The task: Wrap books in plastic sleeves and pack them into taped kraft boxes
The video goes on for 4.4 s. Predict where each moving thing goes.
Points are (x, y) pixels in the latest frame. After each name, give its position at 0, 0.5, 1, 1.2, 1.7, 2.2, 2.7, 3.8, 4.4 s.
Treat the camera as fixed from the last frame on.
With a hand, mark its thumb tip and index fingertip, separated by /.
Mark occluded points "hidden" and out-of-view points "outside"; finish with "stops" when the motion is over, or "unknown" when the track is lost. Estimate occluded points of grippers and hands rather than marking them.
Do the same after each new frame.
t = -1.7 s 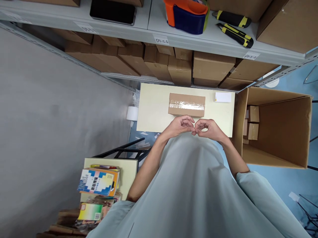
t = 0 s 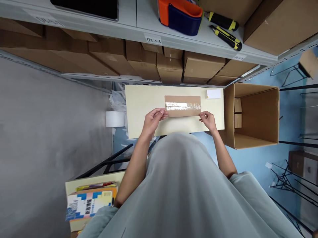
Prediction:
left hand: (165, 110)/(165, 111) (163, 110)/(161, 109) (168, 106)/(167, 104) (171, 106)/(169, 104) (171, 99)/(170, 102) (170, 109)/(170, 105) (172, 117)/(170, 110) (209, 104)/(209, 96) (207, 106)/(206, 99)
right hand: (201, 116)/(200, 116) (201, 110)/(201, 109) (202, 106)/(201, 104) (201, 107)/(199, 106) (200, 100)/(195, 100) (203, 108)/(201, 107) (199, 116)/(198, 109) (210, 100)/(208, 96) (208, 96)/(204, 96)

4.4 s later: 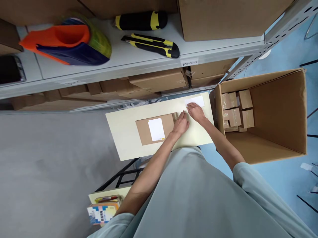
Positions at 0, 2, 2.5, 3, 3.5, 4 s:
white adhesive label: (195, 102) hidden hidden (220, 113) (212, 118) (155, 142)
left hand: (189, 122)/(187, 112) (197, 113)/(202, 104) (196, 113)/(202, 104) (194, 110)/(201, 104) (197, 116)/(203, 106) (138, 150)/(146, 147)

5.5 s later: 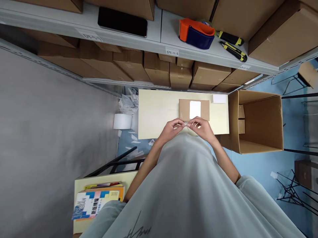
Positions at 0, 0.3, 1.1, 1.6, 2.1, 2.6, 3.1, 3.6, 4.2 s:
white adhesive label: (186, 124) (189, 123) (189, 112) (169, 111) (172, 116) (192, 107) (206, 106) (216, 102) (203, 111)
white label backing paper: hidden hidden (174, 115) (126, 104) hidden hidden hidden hidden hidden
left hand: (185, 126)/(184, 127) (188, 125)/(187, 127) (165, 117)/(165, 120) (111, 113)/(112, 114) unknown
right hand: (187, 123)/(188, 125) (189, 123)/(189, 126) (198, 115)/(198, 116) (181, 114)/(183, 116) (180, 116)/(182, 118) (198, 108)/(198, 112) (214, 107)/(212, 112) (216, 108)/(215, 109) (203, 123)/(201, 125)

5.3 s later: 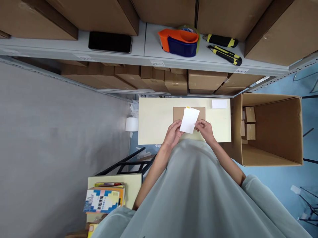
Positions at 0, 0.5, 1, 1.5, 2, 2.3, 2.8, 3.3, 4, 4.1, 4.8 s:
white adhesive label: (189, 120) (190, 120) (189, 122) (180, 129) (188, 124) (190, 118) stops
left hand: (182, 123)/(181, 123) (181, 122)/(180, 124) (184, 124)/(183, 125) (183, 129)/(183, 126) (184, 125)/(183, 126) (184, 119)/(184, 121) (184, 119)/(184, 121) (183, 118)/(185, 120) (185, 119)/(184, 120) (185, 121)/(184, 121) (186, 116)/(182, 121)
right hand: (194, 123)/(196, 125) (195, 124)/(197, 125) (195, 126)/(196, 128) (186, 137)/(187, 140) (193, 126)/(195, 129) (195, 119)/(195, 121) (195, 119)/(194, 120) (195, 119)/(194, 120) (195, 119)/(195, 121) (195, 121)/(195, 121) (193, 119)/(196, 122)

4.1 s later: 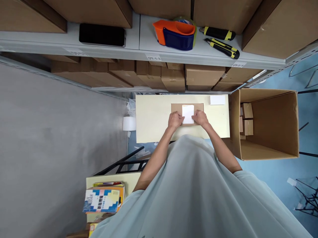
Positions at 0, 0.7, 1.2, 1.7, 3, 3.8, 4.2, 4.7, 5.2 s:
orange and blue tape dispenser: (175, 35) (175, 35) (175, 35) (175, 35) (173, 36) (172, 36) (183, 105) (190, 122) (191, 126)
left hand: (183, 118)/(182, 117) (184, 112)/(180, 117) (184, 120)/(182, 117) (171, 120)/(170, 116) (155, 55)/(158, 39) (167, 59)/(172, 33) (177, 117)/(178, 109) (186, 129)/(186, 123) (183, 121)/(185, 117)
right hand: (193, 117)/(194, 117) (191, 115)/(194, 118) (190, 116)/(193, 117) (201, 120)/(202, 117) (174, 49)/(176, 36) unknown

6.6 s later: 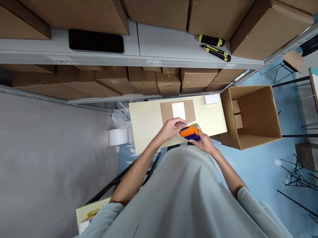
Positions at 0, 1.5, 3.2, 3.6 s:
orange and blue tape dispenser: (190, 133) (206, 118) (197, 126) (194, 127)
left hand: (188, 125)/(187, 126) (185, 124)/(184, 125) (177, 110)/(171, 111) (175, 106)/(163, 107)
right hand: (189, 140)/(191, 134) (206, 124)/(208, 119) (197, 131)/(197, 129) (197, 131)/(195, 128)

